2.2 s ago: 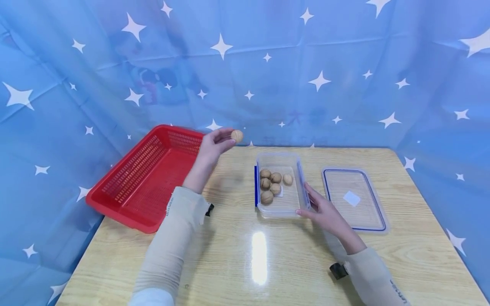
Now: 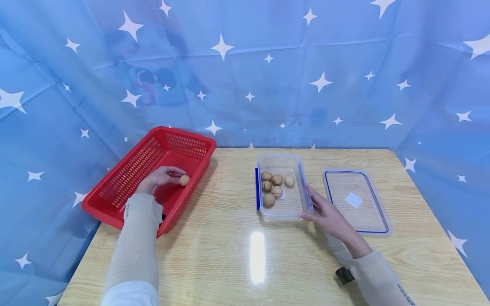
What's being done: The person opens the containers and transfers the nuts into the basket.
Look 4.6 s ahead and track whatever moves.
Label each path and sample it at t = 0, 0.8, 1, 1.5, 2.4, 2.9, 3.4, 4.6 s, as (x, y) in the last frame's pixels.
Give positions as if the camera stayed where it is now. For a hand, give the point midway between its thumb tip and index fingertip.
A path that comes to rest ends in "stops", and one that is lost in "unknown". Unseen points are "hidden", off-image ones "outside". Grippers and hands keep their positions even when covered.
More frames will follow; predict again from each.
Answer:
left hand: (190, 177) (185, 147) (189, 140) (204, 133) (245, 140) (273, 155) (291, 169) (301, 188)

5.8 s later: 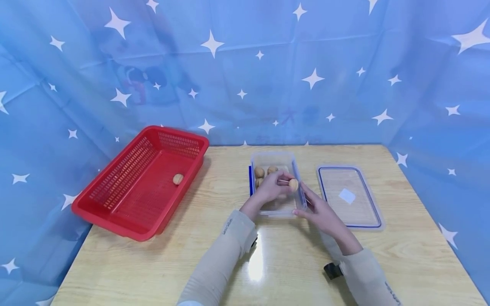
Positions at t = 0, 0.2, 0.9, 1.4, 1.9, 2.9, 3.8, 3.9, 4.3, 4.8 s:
small pale walnut: (293, 184) (294, 182) (288, 170) (248, 128) (182, 110) (167, 163) (172, 179) (173, 180) (170, 187) (170, 187)
left hand: (300, 184) (301, 181) (293, 169) (252, 128) (187, 108) (171, 163) (181, 177) (182, 177) (178, 168) (173, 150)

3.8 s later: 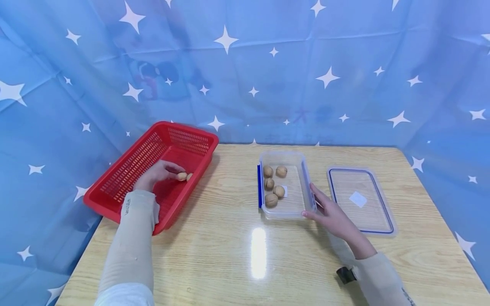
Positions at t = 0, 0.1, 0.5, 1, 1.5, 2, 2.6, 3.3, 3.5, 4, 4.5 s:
large brown walnut: (271, 200) (271, 200) (271, 200) (271, 200) (271, 200) (271, 200) (271, 200) (271, 200) (276, 201) (289, 204) (302, 207)
left hand: (190, 174) (191, 174) (187, 165) (183, 146) (184, 128) (198, 119) (221, 128) (285, 177) (301, 192) (308, 201) (308, 205)

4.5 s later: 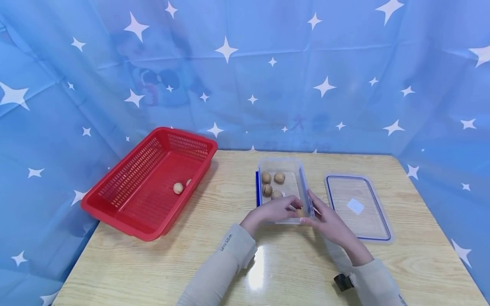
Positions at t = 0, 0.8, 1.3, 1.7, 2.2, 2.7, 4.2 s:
large brown walnut: (300, 212) (302, 211) (301, 212) (300, 212) (301, 209) (300, 203) (248, 135)
left hand: (306, 211) (308, 211) (307, 213) (307, 212) (308, 207) (309, 203) (254, 136)

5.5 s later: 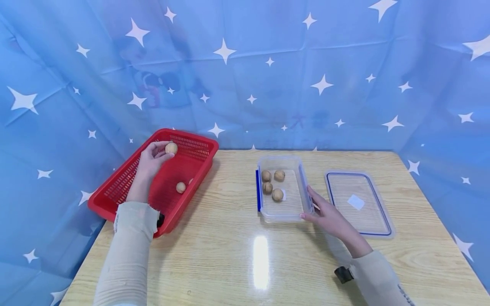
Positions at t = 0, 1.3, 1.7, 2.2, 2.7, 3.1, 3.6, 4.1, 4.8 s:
large brown walnut: (171, 149) (180, 172) (184, 176) stops
left hand: (176, 147) (187, 171) (188, 172) (188, 167) (187, 160) (188, 152) (197, 142) (211, 136) (231, 138)

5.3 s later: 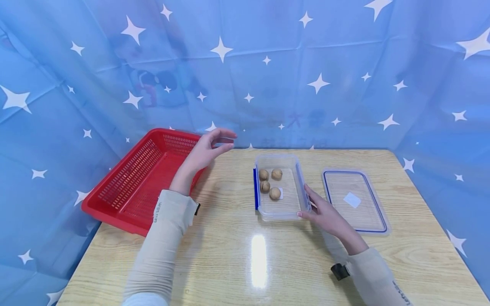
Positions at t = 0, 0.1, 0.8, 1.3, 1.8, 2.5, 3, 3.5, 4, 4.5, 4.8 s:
brown walnut: (276, 174) (276, 174) (276, 174) (276, 174) (276, 174) (276, 174) (287, 176) (291, 181) (294, 185) stops
left hand: (240, 140) (242, 141) (254, 147) (264, 155) (278, 164) (290, 167) (297, 176) (299, 182) (302, 187) (303, 184) (303, 183)

